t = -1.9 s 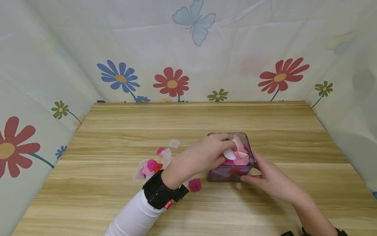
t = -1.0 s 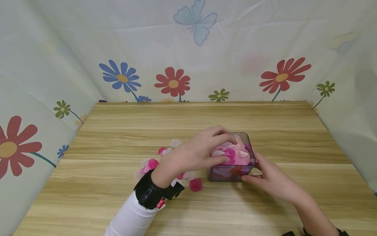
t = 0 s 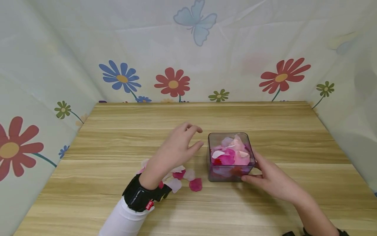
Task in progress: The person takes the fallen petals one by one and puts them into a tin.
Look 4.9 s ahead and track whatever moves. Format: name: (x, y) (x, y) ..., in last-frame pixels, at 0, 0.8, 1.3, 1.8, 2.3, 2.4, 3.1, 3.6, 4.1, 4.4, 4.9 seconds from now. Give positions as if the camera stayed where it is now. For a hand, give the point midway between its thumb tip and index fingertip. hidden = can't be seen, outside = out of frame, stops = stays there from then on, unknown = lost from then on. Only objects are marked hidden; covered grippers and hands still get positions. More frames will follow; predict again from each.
bunch of white petals: (178, 168) (178, 168) (178, 168) (177, 166) (174, 161) (174, 160) (173, 158) (174, 157) (176, 154) (177, 151) (182, 145)
left hand: (205, 138) (185, 149) (182, 154) (180, 156) (178, 154) (177, 154) (175, 154) (174, 154) (178, 151) (179, 149) (185, 143)

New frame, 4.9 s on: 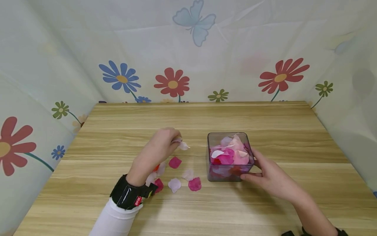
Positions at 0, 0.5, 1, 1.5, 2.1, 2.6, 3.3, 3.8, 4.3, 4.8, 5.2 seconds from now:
bunch of white petals: (182, 144) (191, 137) (204, 133) (219, 133) (231, 139) (237, 146) (236, 150) stops
left hand: (185, 142) (192, 136) (204, 132) (217, 131) (230, 137) (236, 143) (240, 148) (233, 138) (213, 131) (199, 143) (197, 162)

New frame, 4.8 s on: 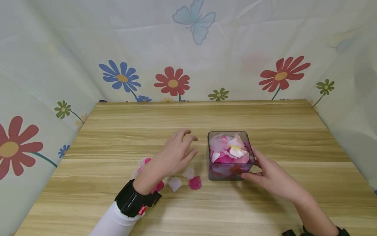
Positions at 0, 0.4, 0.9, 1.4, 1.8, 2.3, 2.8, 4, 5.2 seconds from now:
bunch of magenta and pale pink petals: (195, 183) (195, 183) (195, 183) (192, 183) (190, 179) (189, 180) (187, 175) (182, 175) (187, 159)
left hand: (200, 144) (198, 162) (194, 180) (191, 179) (192, 170) (188, 170) (189, 170) (184, 172) (191, 158)

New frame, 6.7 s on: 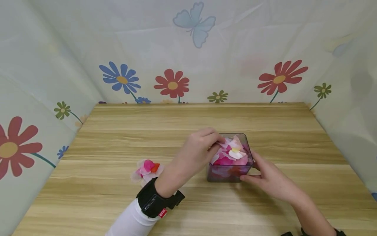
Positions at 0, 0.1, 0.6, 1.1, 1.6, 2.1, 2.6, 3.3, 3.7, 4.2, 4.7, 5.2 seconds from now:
bunch of magenta and pale pink petals: (223, 146) (225, 147) (227, 153) stops
left hand: (226, 144) (227, 146) (228, 151) (231, 154) (232, 151) (219, 146) (199, 143) (176, 151) (167, 162) (163, 170) stops

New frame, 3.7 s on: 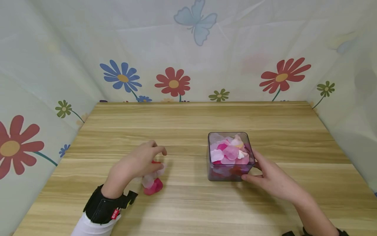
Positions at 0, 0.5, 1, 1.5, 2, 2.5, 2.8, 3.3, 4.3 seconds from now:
red-orange petal: (156, 163) (156, 163) (155, 165) (154, 162) (153, 157) (154, 156) (157, 153) (169, 144) (194, 136)
left hand: (168, 160) (164, 168) (163, 168) (162, 166) (161, 161) (161, 156) (165, 153) (176, 144) (199, 140)

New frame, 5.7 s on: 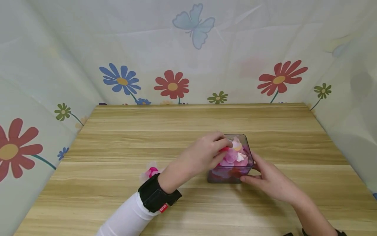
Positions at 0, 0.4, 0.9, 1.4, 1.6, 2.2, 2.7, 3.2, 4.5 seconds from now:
left hand: (233, 150) (240, 153) (232, 150) (214, 145) (207, 147) (190, 157) (178, 167) (173, 174) (169, 172)

